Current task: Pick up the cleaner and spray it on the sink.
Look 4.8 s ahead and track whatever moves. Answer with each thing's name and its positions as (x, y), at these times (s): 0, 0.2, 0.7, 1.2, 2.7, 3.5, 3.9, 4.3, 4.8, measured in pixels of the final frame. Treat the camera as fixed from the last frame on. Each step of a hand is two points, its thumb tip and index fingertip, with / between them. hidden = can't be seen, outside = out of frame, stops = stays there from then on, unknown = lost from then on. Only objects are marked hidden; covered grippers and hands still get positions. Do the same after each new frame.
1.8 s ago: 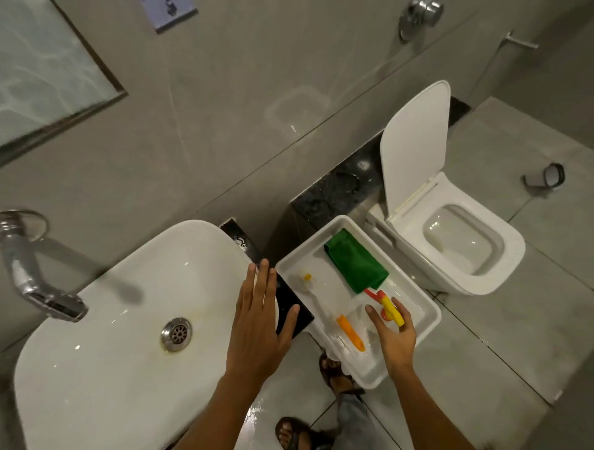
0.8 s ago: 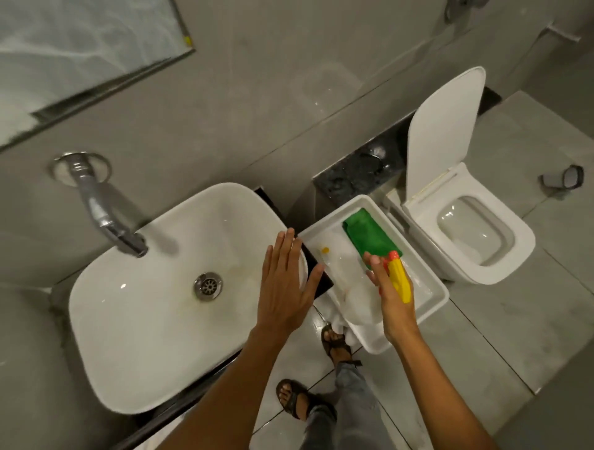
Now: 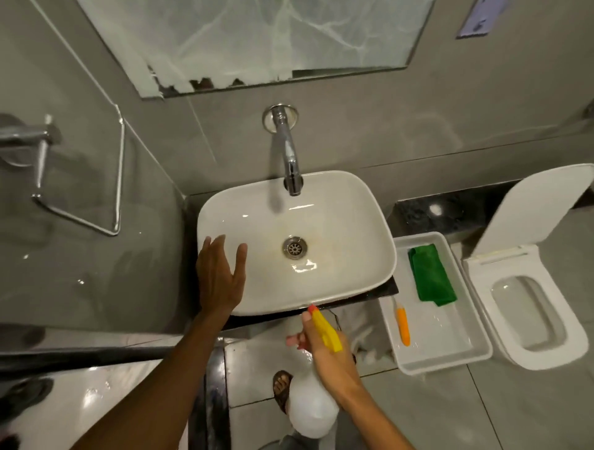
clear spray bottle with yellow and red trigger: (315, 380) (308, 386) (304, 363) (347, 330) (336, 331) (315, 379) (315, 357) (426, 335) (467, 307)
left hand: (243, 247)/(224, 238) (241, 247)/(225, 241) (239, 244)/(226, 243) (242, 244)/(227, 244) (240, 245)/(229, 244) (236, 244)/(229, 247) (241, 245)/(230, 244) (353, 248)/(333, 232) (411, 253)/(398, 223)
right hand: (307, 312)/(291, 318) (305, 314)/(294, 323) (299, 286)/(288, 299) (362, 271)/(350, 272) (345, 263)/(341, 259) (310, 299)/(297, 326) (315, 285)/(297, 313) (434, 289)/(411, 301) (471, 283)/(460, 287)

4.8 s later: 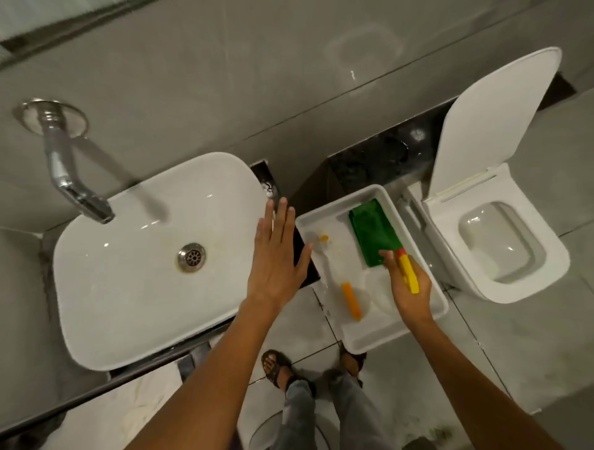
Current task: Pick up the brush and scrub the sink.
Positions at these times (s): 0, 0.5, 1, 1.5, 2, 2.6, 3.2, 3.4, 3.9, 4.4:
clear spray bottle with yellow and red trigger: (392, 283) (392, 290) (388, 297) stops
white scrub brush with orange handle: (341, 277) (341, 277) (341, 277) (340, 274) (340, 274) (162, 325) (206, 259) (200, 318) (214, 275) (120, 284)
left hand: (307, 240)/(286, 206) (305, 242)/(288, 214) (309, 241)/(288, 214) (318, 244)/(289, 208) (303, 254)/(272, 211) (85, 301)/(64, 284) (72, 300)/(63, 285) stops
right hand: (391, 254)/(385, 257) (380, 277)/(384, 266) (347, 322)/(354, 321) (343, 289)/(348, 281) (342, 292)/(344, 293) (161, 336)/(177, 340) (205, 278)/(222, 271) (203, 341)/(216, 318) (213, 287)/(230, 284) (116, 296)/(141, 284)

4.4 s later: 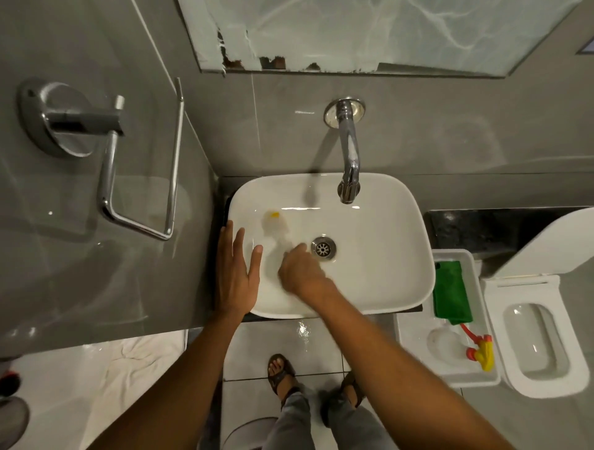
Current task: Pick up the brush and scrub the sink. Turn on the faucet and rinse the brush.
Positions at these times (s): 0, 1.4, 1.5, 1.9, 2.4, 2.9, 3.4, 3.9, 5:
white scrub brush with orange handle: (289, 248) (373, 308) (379, 313) (301, 302) (349, 299) (364, 298) (368, 300) (364, 296) (365, 295)
left hand: (258, 247)/(240, 229) (255, 247)/(241, 227) (255, 246)/(240, 228) (263, 252)/(240, 228) (346, 215)/(317, 229) (366, 190)/(343, 201) (356, 197)/(341, 205) (361, 202)/(350, 200) (354, 196)/(353, 188)

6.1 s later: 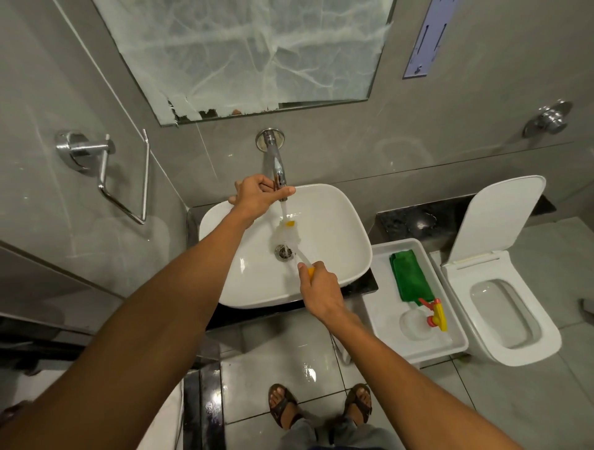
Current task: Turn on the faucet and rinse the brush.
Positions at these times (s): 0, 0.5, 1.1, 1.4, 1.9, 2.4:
white scrub brush with orange handle: (303, 260) (303, 256) (346, 251) (410, 271) (386, 294) (381, 299)
left hand: (294, 188)/(277, 192) (294, 184)/(274, 190) (280, 209)/(277, 228) (353, 231)/(332, 230) (383, 252)/(365, 224) (384, 253)/(368, 224)
right hand: (303, 262)/(308, 275) (304, 257)/(310, 269) (358, 262)/(351, 274) (419, 280)/(411, 290) (394, 300)/(391, 309) (388, 310)/(388, 309)

